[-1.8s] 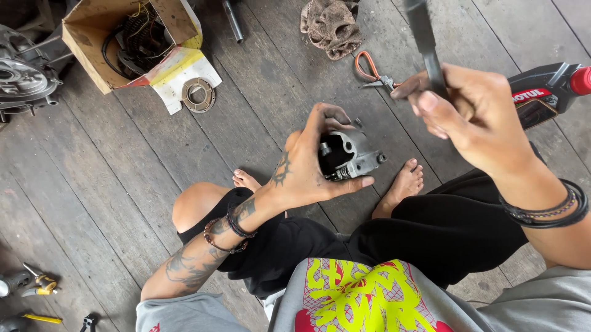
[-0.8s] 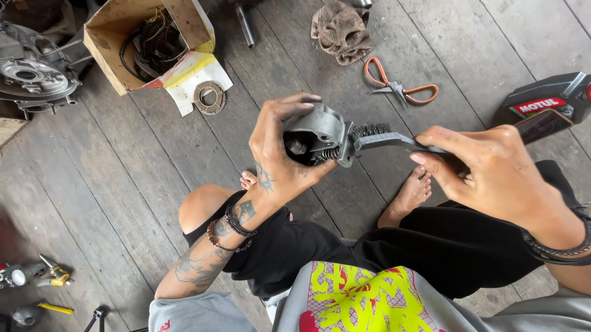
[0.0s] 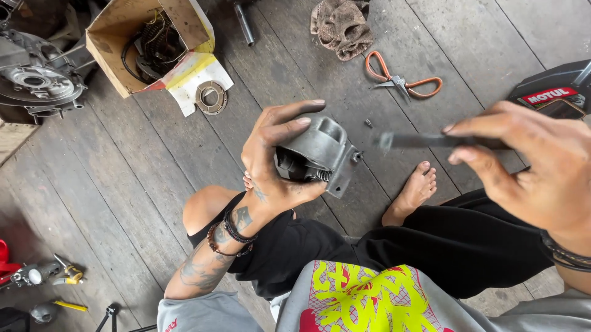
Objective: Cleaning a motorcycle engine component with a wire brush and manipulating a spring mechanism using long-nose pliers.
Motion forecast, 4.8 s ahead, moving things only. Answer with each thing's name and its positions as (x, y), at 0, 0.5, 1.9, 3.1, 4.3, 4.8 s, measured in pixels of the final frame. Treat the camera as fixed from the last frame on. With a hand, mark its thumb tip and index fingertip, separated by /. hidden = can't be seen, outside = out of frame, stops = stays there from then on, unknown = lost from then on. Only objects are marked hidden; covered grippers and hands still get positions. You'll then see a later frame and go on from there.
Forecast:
gray metal engine component: (317, 155) (335, 151) (340, 159) (296, 152) (278, 161) (278, 164)
black wire brush: (439, 141) (474, 114) (447, 116) (392, 113) stops
orange-handled scissors: (398, 82) (398, 82) (398, 82) (398, 82) (400, 64) (403, 62)
left hand: (329, 182)/(306, 127) (367, 177)/(332, 117) (335, 123)/(326, 99) (292, 108)/(308, 121) (264, 131)/(293, 138) (264, 135)/(294, 141)
right hand: (454, 154)/(452, 129) (476, 118)/(474, 104) (429, 138)/(431, 133) (389, 125)/(396, 119) (394, 94)/(402, 82) (402, 94)/(404, 85)

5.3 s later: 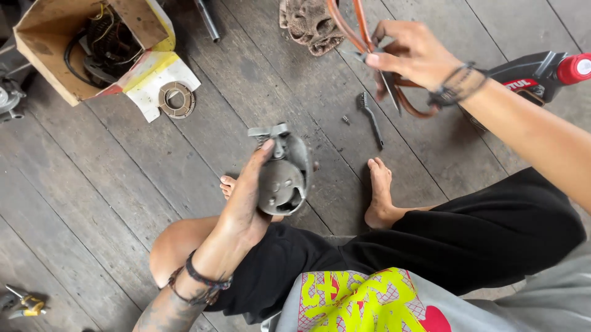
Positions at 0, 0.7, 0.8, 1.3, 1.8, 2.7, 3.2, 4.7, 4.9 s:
gray metal engine component: (284, 175) (317, 178) (318, 180) (319, 178) (316, 176) (319, 181) (320, 185) (281, 108) (270, 93)
orange-handled scissors: (380, 63) (367, 279) (365, 283) (350, 274) (364, 256) (337, 278) hidden (391, 280) hidden
left hand: (272, 141)/(287, 142) (309, 148)/(311, 135) (310, 148)/(313, 142) (305, 149)/(291, 136) (298, 145)/(292, 133) (307, 149)/(305, 129) (314, 147)/(325, 146) (210, 91)/(269, 63) (191, 81)/(264, 43)
right hand: (368, 61)/(372, 59) (363, 166)/(373, 163) (358, 166)/(374, 163) (354, 158)/(374, 163) (363, 160)/(381, 161) (358, 160)/(377, 160) (386, 146)/(397, 129) (374, 142)/(372, 140) (382, 129)/(376, 117)

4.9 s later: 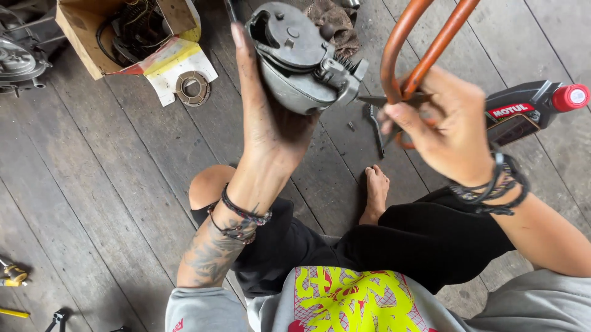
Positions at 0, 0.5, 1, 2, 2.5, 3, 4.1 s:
gray metal engine component: (297, 60) (294, 109) (289, 118) (298, 120) (307, 113) (314, 110) (326, 129)
orange-handled scissors: (406, 100) (420, 138) (410, 118) (395, 150) (385, 146) (391, 138) (413, 125)
left hand: (235, 33)/(297, 18) (309, 126)/(301, 61) (300, 152)/(286, 74) (312, 170)/(284, 81) (322, 167)/(288, 76) (331, 159)/(289, 75) (358, 167)/(301, 116)
right hand: (392, 107)/(387, 98) (402, 136)/(423, 138) (388, 122)/(412, 119) (370, 141)/(392, 126) (359, 130)/(383, 122) (369, 121)/(390, 112) (390, 104)/(409, 103)

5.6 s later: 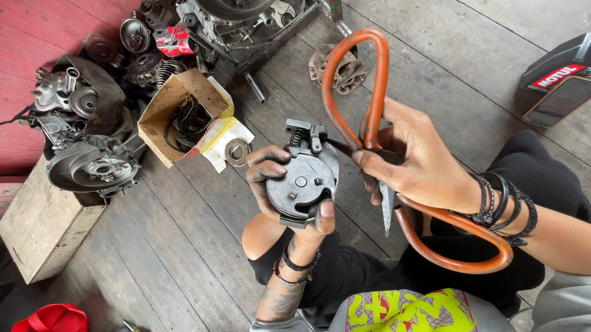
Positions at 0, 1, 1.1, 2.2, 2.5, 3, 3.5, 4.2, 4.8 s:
left hand: (326, 202)/(286, 172) (332, 200)/(291, 173) (340, 202)/(293, 177) (326, 193)/(292, 163) (328, 191)/(295, 162) (326, 194)/(295, 163) (328, 190)/(291, 164) (331, 194)/(293, 165) (324, 199)/(287, 167)
right hand: (347, 154)/(355, 140) (346, 157)/(352, 141) (349, 158)/(352, 141) (353, 158)/(355, 146) (357, 157)/(364, 145) (366, 163)/(358, 149) (351, 153)/(353, 133) (361, 149)/(367, 145) (355, 155)/(362, 143)

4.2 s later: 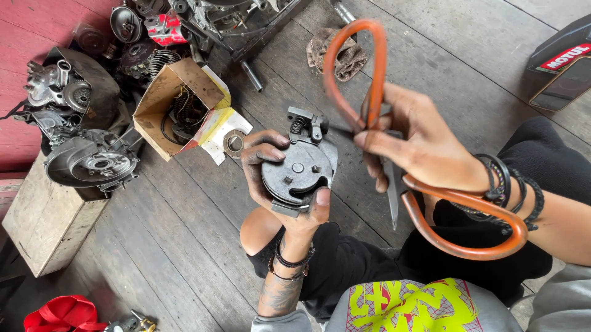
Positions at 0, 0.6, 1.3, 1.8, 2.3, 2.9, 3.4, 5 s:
gray metal engine component: (298, 166) (294, 168) (297, 167) (300, 166) (293, 163) (295, 161) (270, 163) (245, 187)
orange-handled scissors: (380, 143) (381, 149) (383, 150) (379, 150) (379, 147) (375, 144) (431, 68) (421, 78)
left hand: (324, 190)/(285, 159) (316, 195)/(279, 161) (316, 188)/(281, 159) (325, 187)/(287, 159) (314, 183)/(277, 159) (313, 181)/(279, 156) (236, 155)/(257, 143) (215, 180)/(239, 165)
right hand: (357, 140)/(363, 135) (352, 146)/(358, 133) (352, 147)/(357, 131) (345, 143)/(353, 128) (348, 144)/(360, 132) (345, 140)/(350, 123) (405, 65)/(421, 82) (405, 87)/(400, 83)

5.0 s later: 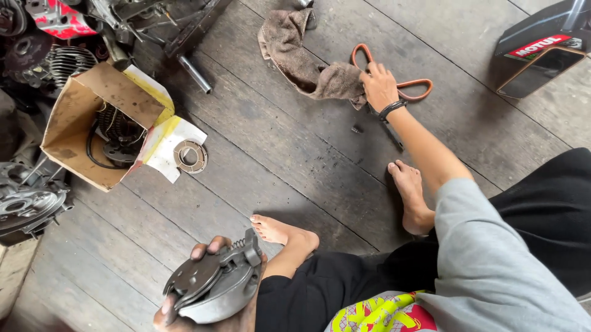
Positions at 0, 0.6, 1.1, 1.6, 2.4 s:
dirty brown rag: (303, 66) (303, 66) (322, 65) (343, 65) (345, 61)
right hand: (372, 78)/(366, 74) (367, 72)/(360, 73) (371, 84)/(376, 79) (388, 98)/(400, 90) (368, 77)/(371, 65)

